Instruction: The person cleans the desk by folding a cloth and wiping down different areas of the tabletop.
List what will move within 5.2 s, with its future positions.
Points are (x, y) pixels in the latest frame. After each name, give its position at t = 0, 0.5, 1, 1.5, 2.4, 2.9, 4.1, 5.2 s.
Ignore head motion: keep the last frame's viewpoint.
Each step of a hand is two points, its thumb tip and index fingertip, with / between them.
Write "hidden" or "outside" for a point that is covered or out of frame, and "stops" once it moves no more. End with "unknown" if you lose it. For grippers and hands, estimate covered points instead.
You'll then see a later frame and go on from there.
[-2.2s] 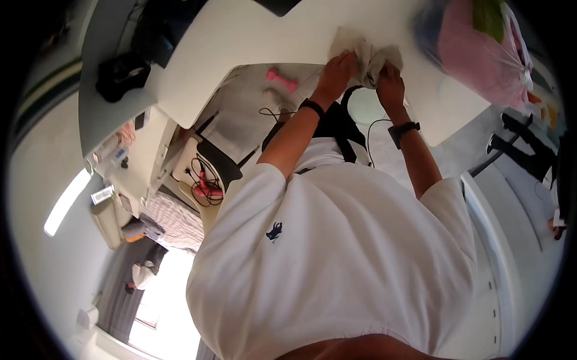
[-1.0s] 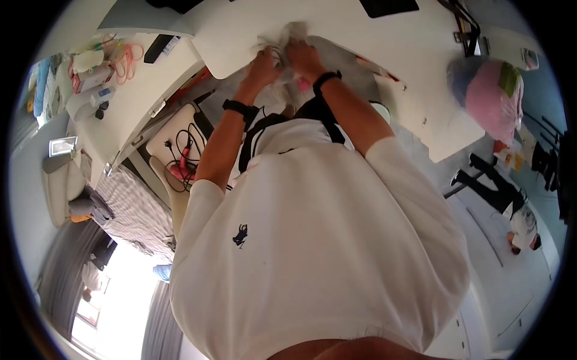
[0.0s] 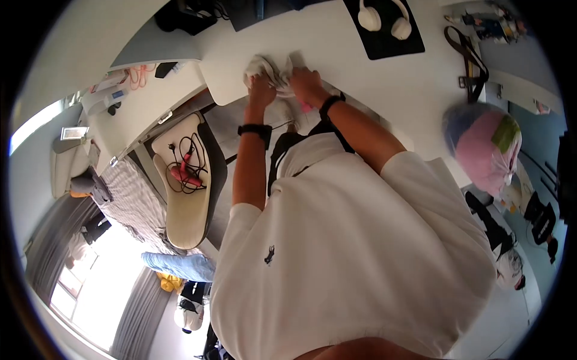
light grey cleaning cloth: (274, 72) (265, 63) (261, 64) (259, 62) (263, 71) (260, 74) (204, 48) (216, 50)
left hand: (271, 87)/(263, 69) (261, 66)/(254, 56) (268, 78)/(257, 61) (266, 76)/(257, 57) (277, 92)/(266, 70) (282, 97)/(258, 73) (206, 44)/(184, 46) (216, 46)/(211, 31)
right hand: (296, 83)/(295, 82) (285, 70)/(283, 69) (281, 72)/(281, 72) (280, 72)/(280, 72) (280, 75)/(281, 76) (282, 83)/(281, 82) (321, 54)/(329, 41) (321, 54)/(329, 39)

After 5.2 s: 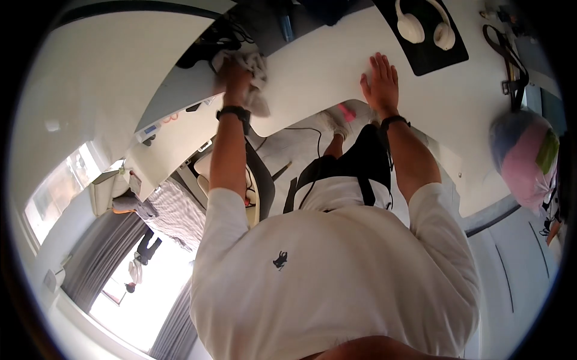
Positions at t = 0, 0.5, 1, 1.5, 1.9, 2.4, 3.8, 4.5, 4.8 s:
light grey cleaning cloth: (247, 76) (248, 73) (252, 79) (245, 63) (258, 91) (293, 86) (472, 110) (462, 45) (460, 21)
left hand: (247, 71)/(237, 55) (240, 62)/(234, 45) (247, 74)/(236, 63) (246, 56)/(234, 48) (258, 88)/(237, 79) (318, 98)/(301, 75) (404, 60)/(398, 43) stops

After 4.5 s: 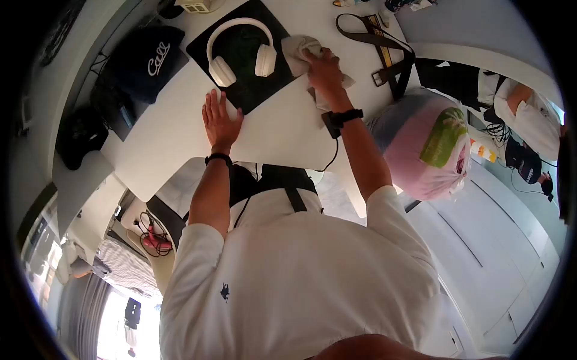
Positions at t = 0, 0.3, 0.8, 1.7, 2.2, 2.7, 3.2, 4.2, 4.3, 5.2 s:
light grey cleaning cloth: (308, 61) (305, 33) (316, 80) (311, 67) (311, 129) (301, 156) (247, 149) (219, 152) (219, 153) (293, 154)
right hand: (312, 69)/(304, 52) (307, 32)/(310, 18) (318, 77)/(329, 63) (314, 57)/(325, 53) (316, 126)/(332, 116) (297, 155)/(315, 143) (256, 167)/(255, 150) (249, 186)/(254, 168) (249, 191)/(255, 173) (306, 186)/(303, 176)

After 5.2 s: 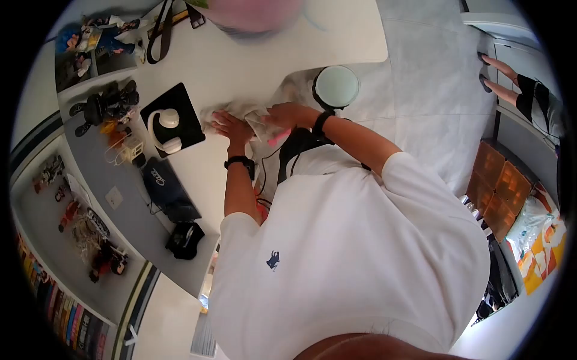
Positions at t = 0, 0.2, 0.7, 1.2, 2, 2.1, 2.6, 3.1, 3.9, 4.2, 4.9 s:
light grey cleaning cloth: (239, 120) (235, 98) (291, 60) (317, 53) (338, 58) (335, 68) (336, 75) (351, 61) (343, 82) (324, 102) (321, 97)
left hand: (251, 119)/(215, 114) (251, 105)/(223, 90) (282, 85)/(279, 61) (310, 71)/(318, 62) (293, 138)/(289, 136) (301, 148)/(297, 146) (307, 151)/(302, 148) (306, 147)/(302, 142) (310, 160)/(306, 151) (303, 168)/(298, 157) (305, 128)/(285, 107)
right hand: (264, 123)/(272, 114) (254, 103)/(266, 102) (312, 59)/(328, 64) (311, 59)/(331, 60) (355, 56)/(365, 49) (355, 64)/(359, 60) (348, 63)/(355, 52) (359, 51)/(361, 43) (345, 88)/(340, 72) (326, 114)/(312, 111) (314, 103)/(307, 91)

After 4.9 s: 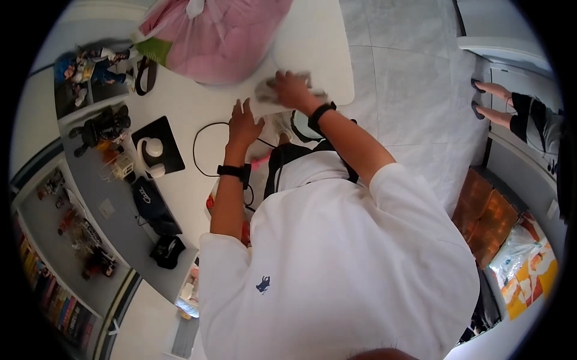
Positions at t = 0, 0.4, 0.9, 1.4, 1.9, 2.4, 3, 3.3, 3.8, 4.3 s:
light grey cleaning cloth: (284, 92) (331, 83) (289, 80) (327, 56) (278, 89) (248, 110) (322, 86) (325, 92) (319, 75) (295, 47)
left hand: (263, 120)/(246, 98) (271, 120)/(246, 97) (261, 115)/(251, 98) (243, 110)/(247, 96) (254, 145)/(256, 136) (280, 125)/(254, 105) (340, 102)/(324, 82) (333, 107)/(327, 94) (336, 95)/(322, 86) (313, 55)/(303, 52)
right hand: (276, 96)/(271, 84) (341, 90)/(333, 74) (292, 80)/(283, 65) (313, 35)/(317, 25) (282, 96)/(282, 73) (262, 118)/(254, 106) (342, 92)/(335, 81) (335, 100)/(334, 96) (327, 85)/(320, 74) (301, 52)/(288, 44)

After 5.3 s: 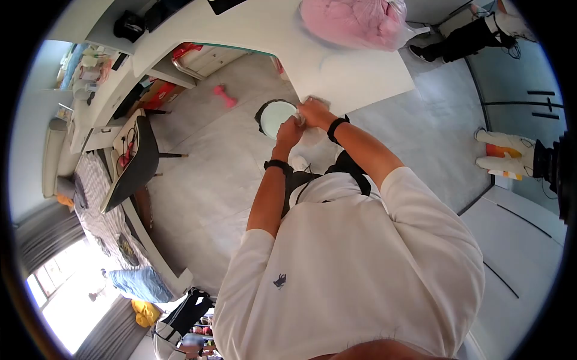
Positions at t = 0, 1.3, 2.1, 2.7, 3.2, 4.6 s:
light grey cleaning cloth: (309, 113) (371, 93) (366, 83) (344, 98) (386, 79) (396, 86)
left hand: (305, 125)/(297, 123) (314, 105)/(290, 111) (316, 109)/(294, 111) (315, 110)/(296, 112) (313, 109)/(296, 113) (310, 103)/(292, 112)
right hand: (304, 119)/(302, 109) (371, 94)/(366, 85) (372, 85)/(365, 73) (347, 99)/(338, 92) (389, 78)/(383, 63) (403, 87)/(392, 78)

